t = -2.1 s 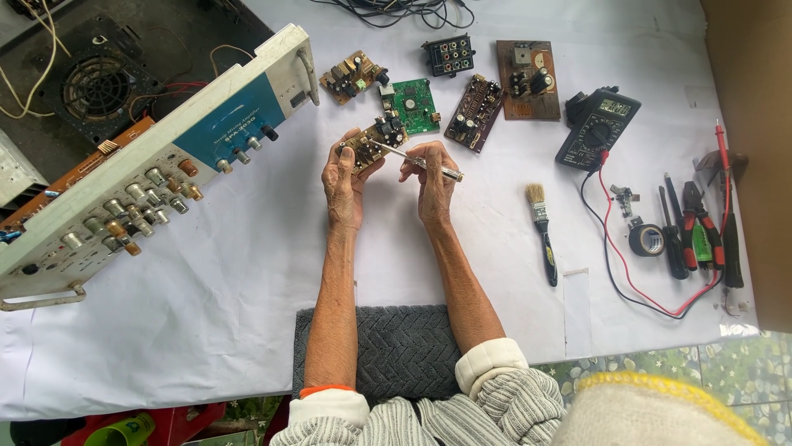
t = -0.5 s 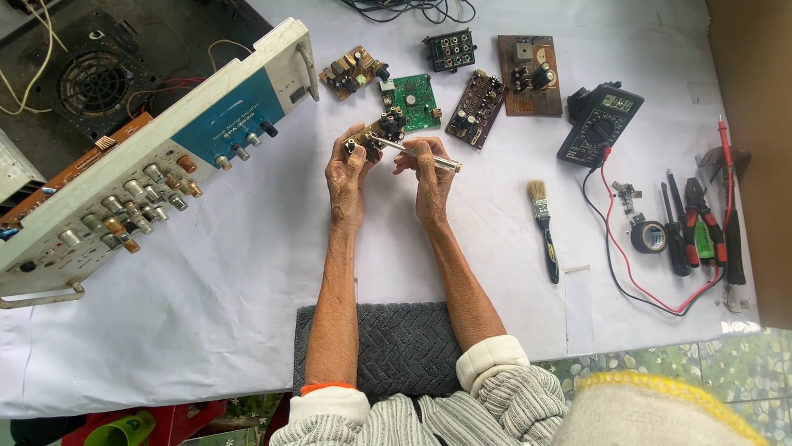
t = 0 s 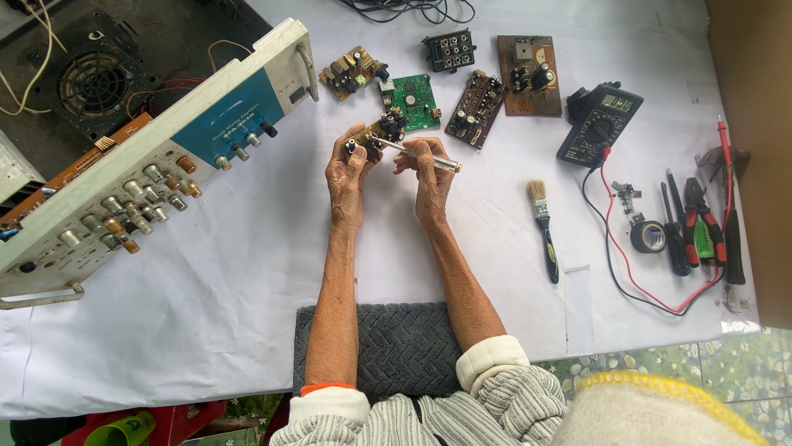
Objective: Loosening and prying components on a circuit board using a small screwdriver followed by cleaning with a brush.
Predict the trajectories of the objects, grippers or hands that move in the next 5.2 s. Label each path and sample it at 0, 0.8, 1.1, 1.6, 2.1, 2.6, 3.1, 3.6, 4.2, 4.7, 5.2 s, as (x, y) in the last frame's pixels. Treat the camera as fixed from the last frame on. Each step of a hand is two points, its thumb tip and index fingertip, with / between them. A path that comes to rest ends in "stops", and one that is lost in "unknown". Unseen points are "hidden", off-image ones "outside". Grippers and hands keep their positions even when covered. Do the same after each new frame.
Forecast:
small clear-handled screwdriver: (417, 154) (418, 154) (417, 154) (415, 153) (417, 153) (419, 144) (419, 144) (418, 144) (416, 146) (416, 146) (437, 138)
left hand: (363, 145)/(360, 126) (362, 144)/(360, 126) (362, 144)/(361, 126) (359, 145)/(360, 127) (365, 144)/(362, 125) (360, 144)/(360, 126) (359, 143)/(360, 127) (359, 143)/(359, 126) (359, 145)/(359, 128) (360, 144)/(359, 127) (343, 143)/(348, 127)
right hand: (422, 144)/(407, 144) (422, 143)/(407, 144) (421, 143)/(406, 144) (420, 142)/(407, 141) (421, 140)/(409, 139) (439, 139)/(421, 135) (443, 137)/(420, 135) (441, 138)/(419, 137) (440, 138)/(418, 137) (440, 139)/(418, 137) (466, 136)/(445, 132)

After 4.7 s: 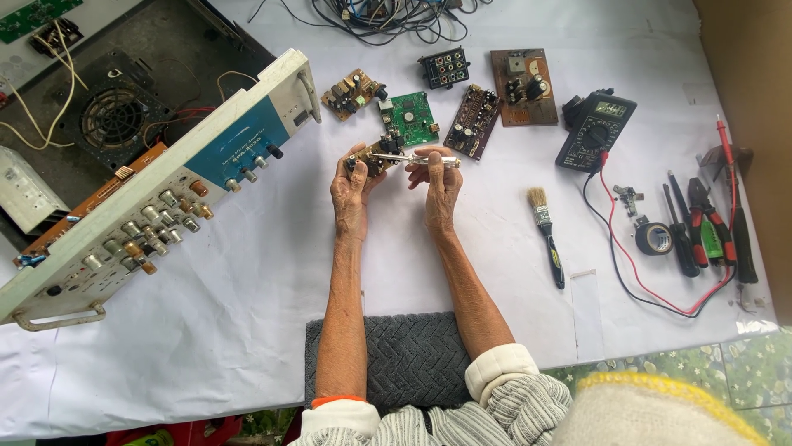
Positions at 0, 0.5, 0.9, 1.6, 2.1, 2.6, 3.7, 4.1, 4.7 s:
small clear-handled screwdriver: (416, 160) (436, 151) (444, 144) (419, 163) (416, 165) (409, 165) stops
left hand: (362, 161)/(360, 145) (346, 160)/(351, 145) (335, 160)/(354, 144) (349, 162)/(357, 146) stops
right hand: (438, 152)/(417, 152) (464, 148)/(444, 145) (463, 146)/(452, 140) (427, 155)/(419, 158) (419, 156)/(413, 159) (412, 160)/(407, 160) (412, 161)/(406, 163) stops

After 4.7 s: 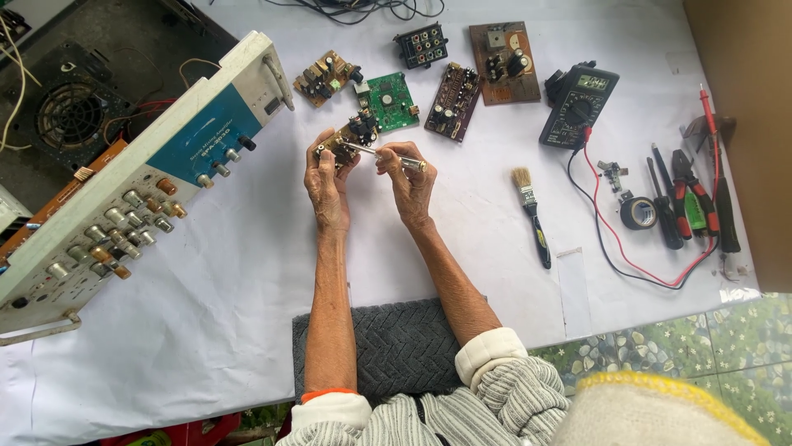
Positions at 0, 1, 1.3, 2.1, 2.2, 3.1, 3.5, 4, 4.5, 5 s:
tan circuit board with black jacks: (346, 140) (346, 139) (347, 139) (349, 142) (350, 141) (360, 151) (351, 160) (345, 148) (364, 147) (371, 158)
small clear-handled screwdriver: (382, 154) (391, 153) (389, 153) (386, 157) (387, 157) (410, 145) (413, 140) (395, 140) (406, 132) (415, 130)
left hand: (324, 150)/(328, 133) (313, 150)/(325, 132) (316, 150)/(326, 132) (329, 151)/(331, 134) (328, 151)/(331, 133) (359, 167)/(348, 135) (335, 162)/(343, 138) (336, 162)/(326, 133) (350, 163)/(342, 126) (322, 158)/(361, 136)
right hand: (385, 150)/(379, 152) (396, 144)/(386, 148) (393, 146)/(385, 150) (384, 151)/(381, 154) (385, 150)/(382, 153) (428, 132)/(411, 138) (437, 130)/(420, 133) (401, 137)/(393, 133) (403, 138)/(408, 129) (409, 136)/(418, 124)

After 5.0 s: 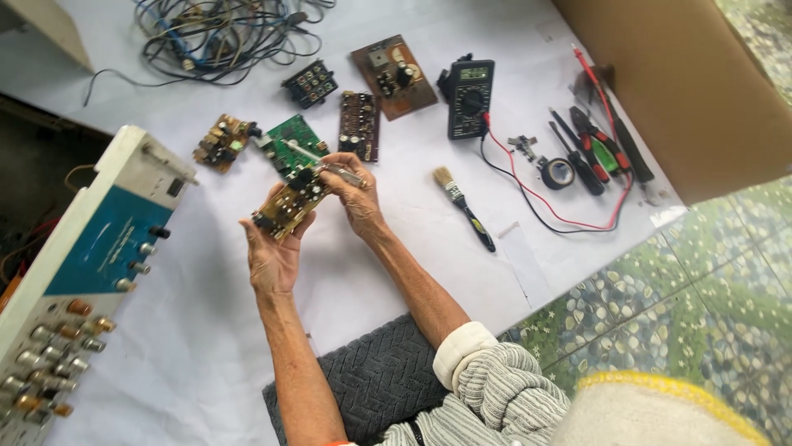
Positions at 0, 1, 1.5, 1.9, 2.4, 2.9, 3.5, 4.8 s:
tan circuit board with black jacks: (291, 204) (261, 203) (263, 206) (265, 204) (266, 204) (261, 203) (245, 201) (245, 207)
small clear-handled screwdriver: (325, 164) (336, 161) (329, 173) (322, 185) (317, 193) (295, 198) (328, 173) (298, 199)
left hand: (238, 222)/(274, 187) (217, 227)/(244, 190) (217, 225)/(244, 191) (221, 223)/(248, 190) (222, 221)/(246, 191) (223, 221)/(244, 192) (214, 226)/(229, 197) (233, 218)/(222, 205)
right hand: (321, 171)/(327, 157) (352, 153)/(337, 158) (345, 157)/(335, 166) (338, 162)/(332, 176) (325, 169)/(321, 186) (301, 185)/(300, 189) (343, 158)/(335, 164) (313, 199)/(307, 191)

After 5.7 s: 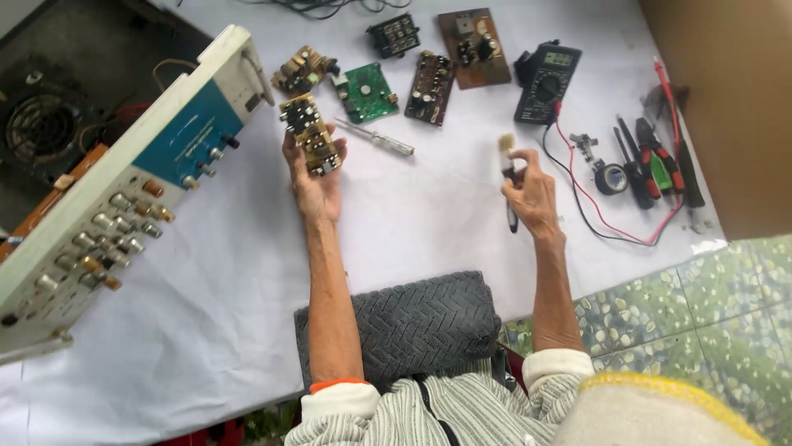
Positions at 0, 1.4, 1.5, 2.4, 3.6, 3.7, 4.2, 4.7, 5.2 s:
tan circuit board with black jacks: (311, 135) (326, 133) (324, 134) (313, 132) (358, 150) (357, 153) (348, 141) (333, 142) (330, 131)
small paintbrush with dark handle: (510, 182) (394, 124) (397, 120) (399, 123) (399, 114) (399, 118) (396, 119) (400, 119) (373, 145)
left hand: (293, 146)/(290, 128) (318, 144)/(307, 121) (316, 145)/(304, 122) (308, 146)/(291, 124) (334, 153)/(343, 135) (314, 153)/(346, 139) (297, 151)/(336, 122) (294, 148)/(322, 121) (298, 148)/(315, 122)
right hand: (506, 184)/(510, 158) (383, 116)/(373, 118) (390, 113)/(381, 113) (396, 109)/(382, 118) (391, 108)/(389, 103) (382, 115)/(387, 108) (383, 116)/(389, 110) (409, 106)/(390, 110) (359, 135)/(356, 146)

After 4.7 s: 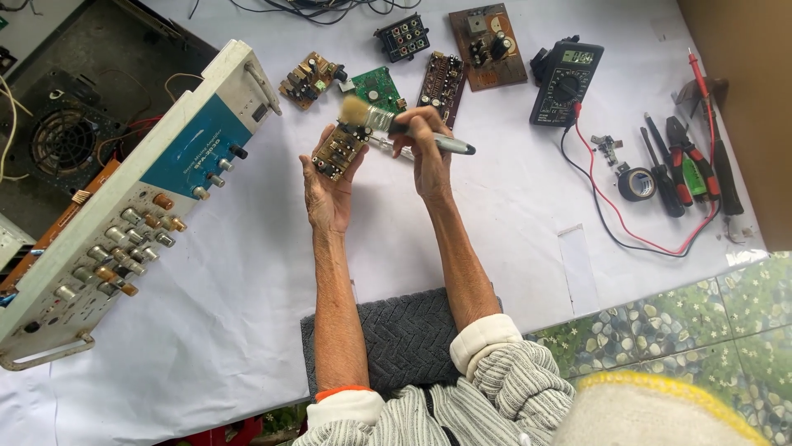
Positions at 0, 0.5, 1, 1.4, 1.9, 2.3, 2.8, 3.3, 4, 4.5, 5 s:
tan circuit board with black jacks: (339, 149) (337, 137) (331, 138) (328, 137) (329, 138) (327, 141) (367, 154) (346, 154) (330, 155) (341, 154) (347, 154)
small paintbrush with dark handle: (406, 128) (379, 154) (387, 142) (369, 153) (370, 150) (392, 132) (406, 122) (410, 123) (392, 144) (410, 125) (405, 132)
left hand: (300, 155)/(329, 128) (304, 155)/(323, 128) (301, 157)/(317, 130) (298, 157)/(310, 129) (300, 154)/(310, 133) (289, 158)/(310, 129) (344, 164)/(355, 136) (345, 163)/(337, 135) (329, 158)/(320, 143) (349, 156)/(335, 140) (355, 153)/(342, 136)
right hand: (415, 115)/(397, 118) (364, 143)/(362, 154) (386, 127)/(371, 138) (349, 155)/(349, 152) (355, 146)/(356, 150) (394, 118)/(380, 126) (391, 121)/(400, 114) (415, 114)/(402, 110) (386, 127)/(373, 138) (413, 113)/(400, 115) (407, 116)/(391, 123)

